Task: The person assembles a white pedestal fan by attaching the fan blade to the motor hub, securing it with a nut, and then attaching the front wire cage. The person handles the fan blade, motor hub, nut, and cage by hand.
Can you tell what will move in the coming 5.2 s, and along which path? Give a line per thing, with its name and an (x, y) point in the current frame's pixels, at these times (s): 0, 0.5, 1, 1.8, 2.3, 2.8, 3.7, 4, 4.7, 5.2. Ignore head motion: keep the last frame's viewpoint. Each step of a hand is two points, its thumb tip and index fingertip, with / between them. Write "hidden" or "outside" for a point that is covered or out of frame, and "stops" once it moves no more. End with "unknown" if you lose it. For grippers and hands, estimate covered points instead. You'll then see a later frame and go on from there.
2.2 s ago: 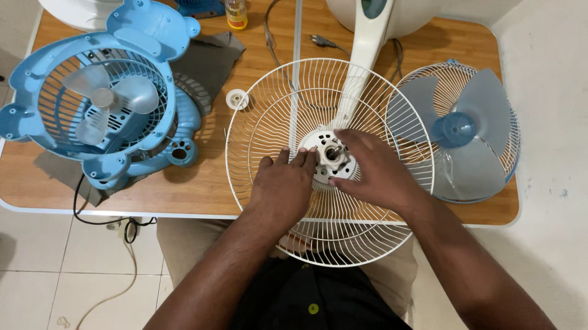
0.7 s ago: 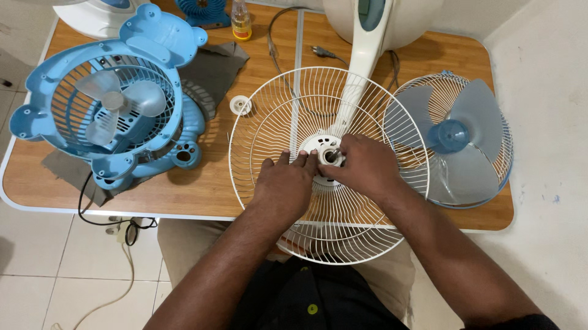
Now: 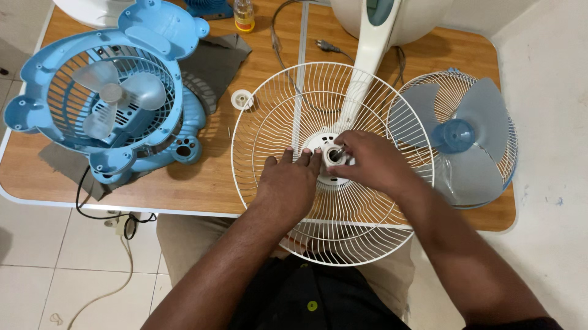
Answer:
left hand: (302, 184)/(315, 150) (305, 181)/(315, 149) (322, 169)/(311, 159) (324, 175)/(311, 161) (317, 166)/(307, 156) (310, 164)/(306, 154) (310, 163)/(305, 154) (322, 173)/(308, 155) (324, 173)/(309, 156) (317, 171)/(307, 152)
right hand: (329, 174)/(336, 145) (340, 176)/(332, 145) (340, 177)/(332, 146) (346, 173)/(325, 143) (328, 178)/(341, 151) (331, 177)/(345, 156) (333, 179)/(336, 148) (347, 179)/(335, 151) (340, 175)/(335, 152) (341, 172)/(330, 144)

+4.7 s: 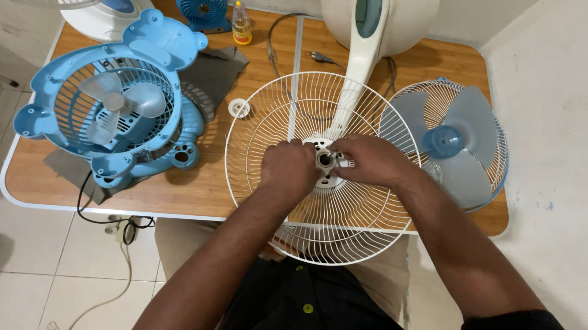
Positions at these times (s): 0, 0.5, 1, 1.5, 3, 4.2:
left hand: (318, 174)/(303, 159) (310, 173)/(301, 155) (307, 171)/(302, 155) (308, 172)/(301, 157) (302, 165)/(299, 153) (323, 177)/(307, 158)
right hand: (333, 177)/(328, 155) (334, 174)/(323, 147) (333, 178)/(336, 157) (334, 174)/(324, 145) (334, 175)/(327, 142) (336, 170)/(322, 148)

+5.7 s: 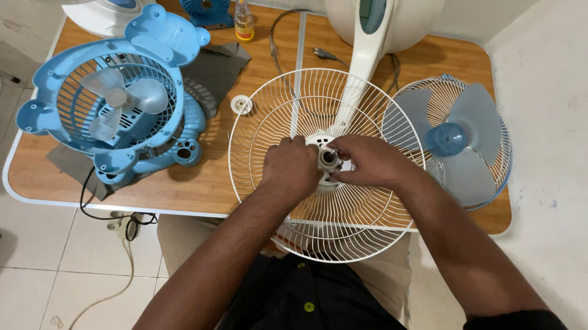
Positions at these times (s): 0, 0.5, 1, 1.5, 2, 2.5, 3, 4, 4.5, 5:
left hand: (321, 177)/(305, 159) (313, 175)/(306, 164) (314, 175)/(310, 168) (327, 180)/(311, 163) (318, 177)/(311, 169) (311, 171)/(309, 167) (316, 166)/(318, 162) (315, 173)/(314, 153) (328, 179)/(314, 164) (313, 176)/(312, 163)
right hand: (330, 179)/(330, 154) (329, 174)/(323, 136) (330, 175)/(328, 140) (344, 171)/(321, 138) (343, 177)/(318, 155) (337, 182)/(333, 159) (328, 185)/(335, 157) (350, 179)/(331, 152) (345, 175)/(332, 154) (341, 178)/(338, 151)

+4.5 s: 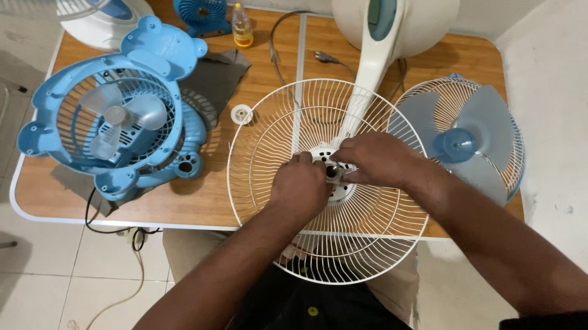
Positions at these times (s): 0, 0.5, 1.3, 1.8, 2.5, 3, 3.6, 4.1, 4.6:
left hand: (330, 188)/(315, 172) (315, 184)/(312, 171) (311, 177)/(311, 163) (319, 182)/(312, 169) (306, 184)/(310, 159) (302, 183)/(306, 171) (319, 186)/(311, 172) (308, 187)/(308, 167) (302, 187)/(307, 171)
right hand: (347, 184)/(333, 161) (343, 186)/(339, 159) (327, 188)/(342, 167) (343, 179)/(329, 159) (332, 186)/(334, 160) (327, 187)/(344, 170) (340, 186)/(327, 161) (333, 189)/(334, 163) (330, 187)/(339, 165)

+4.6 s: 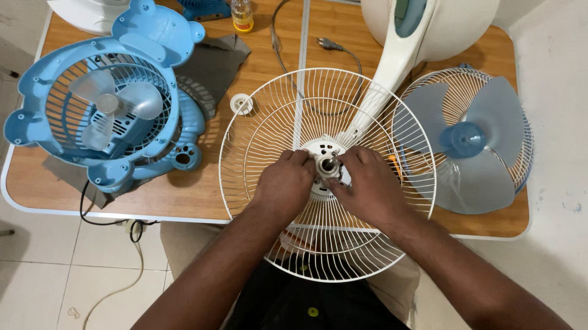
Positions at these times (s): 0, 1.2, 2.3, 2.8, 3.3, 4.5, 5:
left hand: (302, 181)/(307, 165) (322, 198)/(302, 158) (322, 181)/(308, 164) (321, 185)/(309, 150) (315, 219)/(293, 144) (319, 215)/(291, 144) (321, 214)/(293, 141)
right hand: (331, 183)/(341, 159) (328, 184)/(327, 152) (333, 181)/(340, 162) (332, 180)/(340, 154) (327, 184)/(328, 153) (327, 181)/(335, 150) (331, 180)/(334, 149)

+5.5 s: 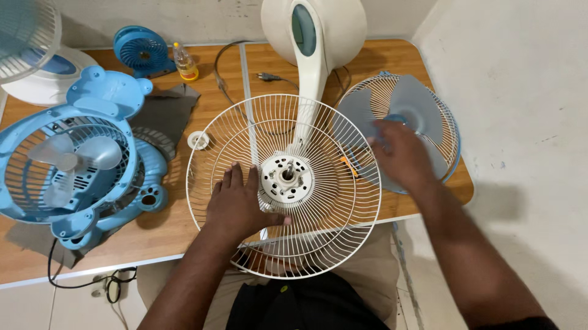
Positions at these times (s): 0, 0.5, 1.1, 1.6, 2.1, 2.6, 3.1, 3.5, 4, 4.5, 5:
translucent blue three-wing fan blade: (396, 126) (384, 131) (424, 103) (298, 167) (291, 163) (293, 156) (288, 160) (286, 161) (282, 167) (289, 171) (283, 171)
left hand: (289, 225)/(251, 165) (277, 202)/(272, 177) (273, 185)/(266, 171) (185, 160)/(208, 154) (196, 165)/(195, 149) (188, 162)/(190, 147) (202, 165)/(191, 148) (217, 174)/(193, 153) (210, 187)/(189, 162) (176, 198)/(173, 164) (191, 189)/(181, 164)
right hand: (367, 144)/(372, 124) (374, 150)/(383, 113) (412, 122)/(430, 81) (304, 197)/(289, 144) (297, 194)/(281, 141) (297, 175)/(285, 136) (293, 188)/(276, 138) (295, 190)/(273, 142) (284, 197)/(274, 146) (309, 185)/(304, 135) (304, 177)/(287, 152)

